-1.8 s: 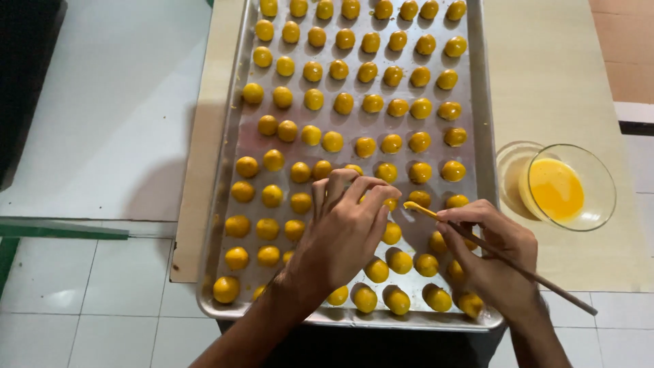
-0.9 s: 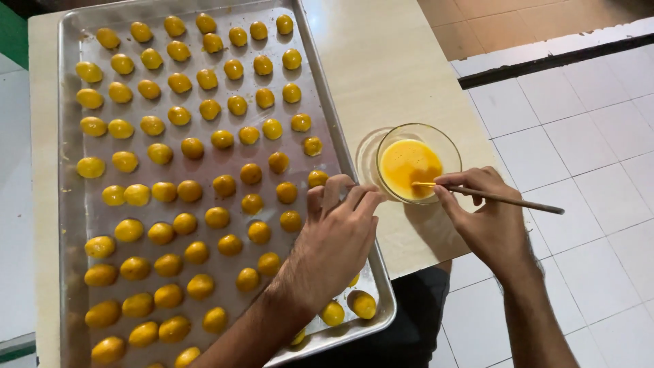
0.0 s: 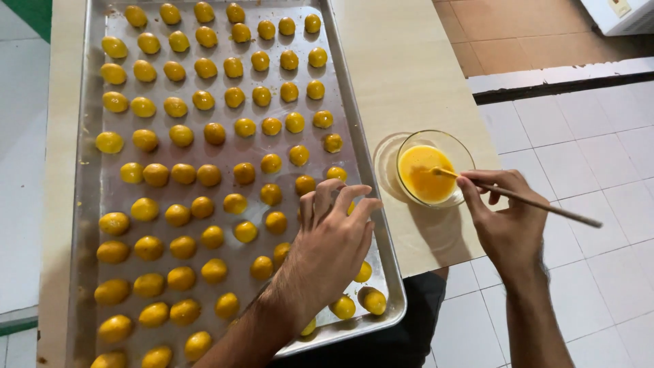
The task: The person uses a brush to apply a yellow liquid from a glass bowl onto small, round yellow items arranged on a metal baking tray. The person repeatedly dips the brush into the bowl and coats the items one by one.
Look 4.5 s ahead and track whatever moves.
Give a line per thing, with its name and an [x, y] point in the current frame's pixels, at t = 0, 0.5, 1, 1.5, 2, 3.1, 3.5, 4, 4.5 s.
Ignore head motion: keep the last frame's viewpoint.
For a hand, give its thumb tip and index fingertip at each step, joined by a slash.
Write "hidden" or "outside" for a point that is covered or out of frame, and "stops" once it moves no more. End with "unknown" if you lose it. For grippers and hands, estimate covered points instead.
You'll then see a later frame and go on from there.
wooden-handled brush: [516, 197] [511, 209] [500, 223] [504, 227] [508, 215] [456, 176] [319, 214] [285, 206] [298, 202]
left hand: [368, 224]/[378, 209] [362, 230]/[371, 215] [360, 231]/[373, 216] [354, 234]/[367, 220] [284, 228]/[294, 210] [212, 217]/[221, 197] [192, 218]/[218, 196] [219, 214]/[226, 188] [195, 220]/[217, 198]
right hand: [460, 180]/[461, 175] [460, 187]/[463, 182] [462, 190]/[458, 180] [467, 192]/[473, 188] [486, 189]/[491, 187] [459, 177]/[455, 174] [271, 202]/[272, 194] [242, 200]/[238, 196] [254, 199]/[256, 197]

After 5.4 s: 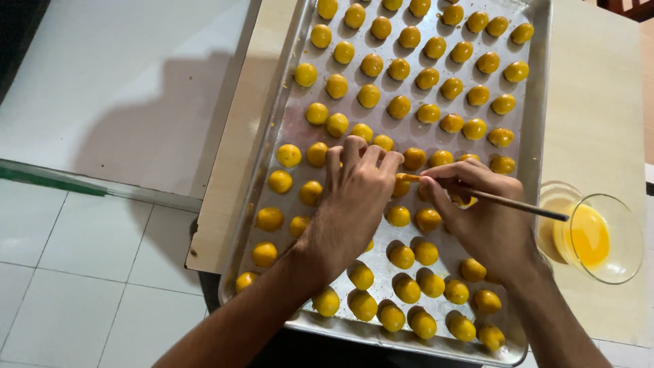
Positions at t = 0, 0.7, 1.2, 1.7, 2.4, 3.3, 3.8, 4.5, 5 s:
wooden-handled brush: [482, 195] [493, 184] [502, 203] [500, 219] [496, 226] [506, 223] [492, 226] [494, 223] [492, 219]
left hand: [374, 177]/[393, 171] [372, 174]/[392, 166] [383, 186]/[396, 173] [388, 186]/[398, 174] [387, 187]/[398, 175] [369, 191]/[407, 179] [361, 194]/[403, 175] [357, 197]/[400, 182] [363, 194]/[400, 182]
right hand: [424, 182]/[419, 177] [436, 178]/[435, 176] [446, 184]/[445, 175] [442, 203]/[444, 196] [432, 206]/[435, 200] [446, 210]/[444, 201] [440, 218]/[435, 208] [437, 216]/[432, 205] [435, 213]/[429, 205]

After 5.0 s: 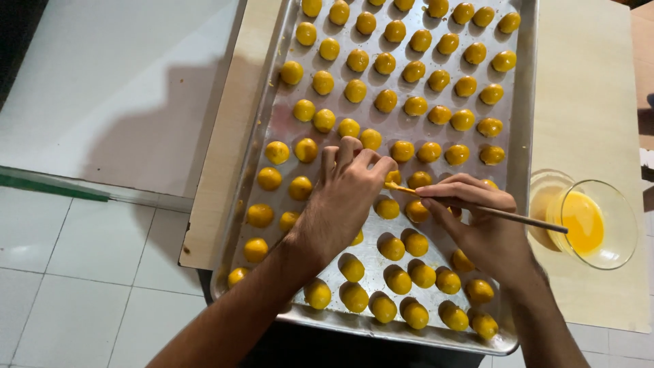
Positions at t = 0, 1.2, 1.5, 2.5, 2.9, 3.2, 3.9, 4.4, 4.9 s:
wooden-handled brush: [477, 208] [480, 209] [483, 186] [489, 199] [492, 194] [494, 192] [507, 197] [527, 200] [553, 247]
left hand: [353, 187]/[388, 175] [352, 188]/[386, 176] [363, 177]/[386, 166] [371, 178]/[385, 168] [381, 182]/[389, 175] [387, 183]/[391, 169] [387, 183]/[390, 169] [385, 182]/[396, 172] [404, 175]/[410, 163]
right hand: [423, 204]/[416, 195] [422, 202]/[418, 191] [419, 178]/[417, 171] [429, 189]/[430, 178] [433, 183]/[431, 175] [438, 176]/[435, 168] [447, 177]/[442, 168] [468, 187]/[464, 181] [494, 224]/[498, 211]

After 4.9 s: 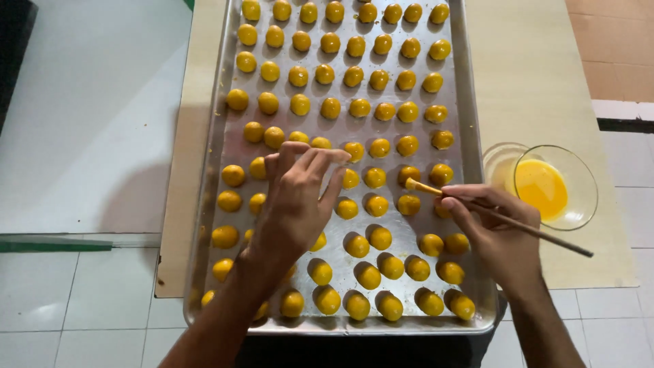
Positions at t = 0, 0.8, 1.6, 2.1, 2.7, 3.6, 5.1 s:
wooden-handled brush: [499, 217] [639, 262] outside [637, 260] [623, 246] [588, 209] [593, 210]
left hand: [344, 173]/[348, 161] [536, 209]/[537, 205] [517, 201]/[520, 196] [476, 209]/[480, 201] [466, 213]/[468, 207] [316, 204]/[318, 193] [379, 207]/[385, 191]
right hand: [442, 205]/[445, 191] [579, 220]/[589, 213] [589, 218]/[597, 209] [590, 219]/[601, 223] [576, 211]/[590, 221] [602, 216]/[588, 208] [591, 208]/[586, 204]

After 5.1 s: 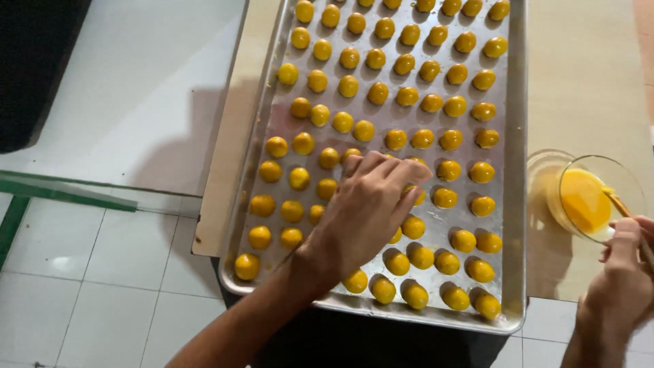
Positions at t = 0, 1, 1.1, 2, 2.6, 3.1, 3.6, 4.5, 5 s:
wooden-handled brush: [634, 227] outside outside [469, 180] [431, 157] [437, 142] [438, 137] [436, 142] [441, 117]
left hand: [418, 193]/[427, 178] [562, 227]/[570, 220] [567, 229]/[575, 220] [342, 151]/[346, 135] [361, 132]/[361, 121] [362, 139]/[364, 125] [368, 137]/[361, 125] [355, 142]/[358, 113] [380, 148]/[364, 127]
right hand: [631, 225]/[627, 221] [648, 249]/outside [631, 245]/[638, 240] [409, 140]/[413, 135] [381, 140]/[379, 134] [381, 127]/[380, 119] [387, 124]/[383, 120] [385, 132]/[383, 123] [388, 116]/[385, 113]

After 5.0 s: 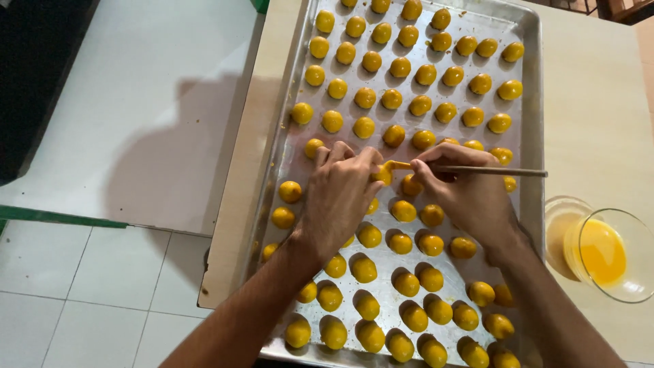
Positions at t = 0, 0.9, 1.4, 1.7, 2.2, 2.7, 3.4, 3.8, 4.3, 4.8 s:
wooden-handled brush: [467, 170] [462, 168] [470, 162] [443, 160] [452, 177] [446, 216] [463, 220] [455, 219] [462, 216] [466, 216]
left hand: [397, 190]/[380, 167] [391, 189]/[380, 165] [394, 184]/[375, 159] [378, 190]/[369, 143] [361, 182]/[367, 143] [378, 180]/[383, 178] [370, 178]/[377, 186] [378, 180]/[385, 191] [368, 178]/[381, 184] [349, 179]/[378, 175]
right hand: [410, 165]/[408, 161] [413, 171]/[409, 166] [407, 167]/[405, 158] [392, 172]/[388, 163] [394, 185]/[387, 177] [397, 203]/[388, 198] [414, 209]/[400, 197] [409, 212]/[389, 201] [416, 211]/[402, 198] [418, 209]/[404, 196]

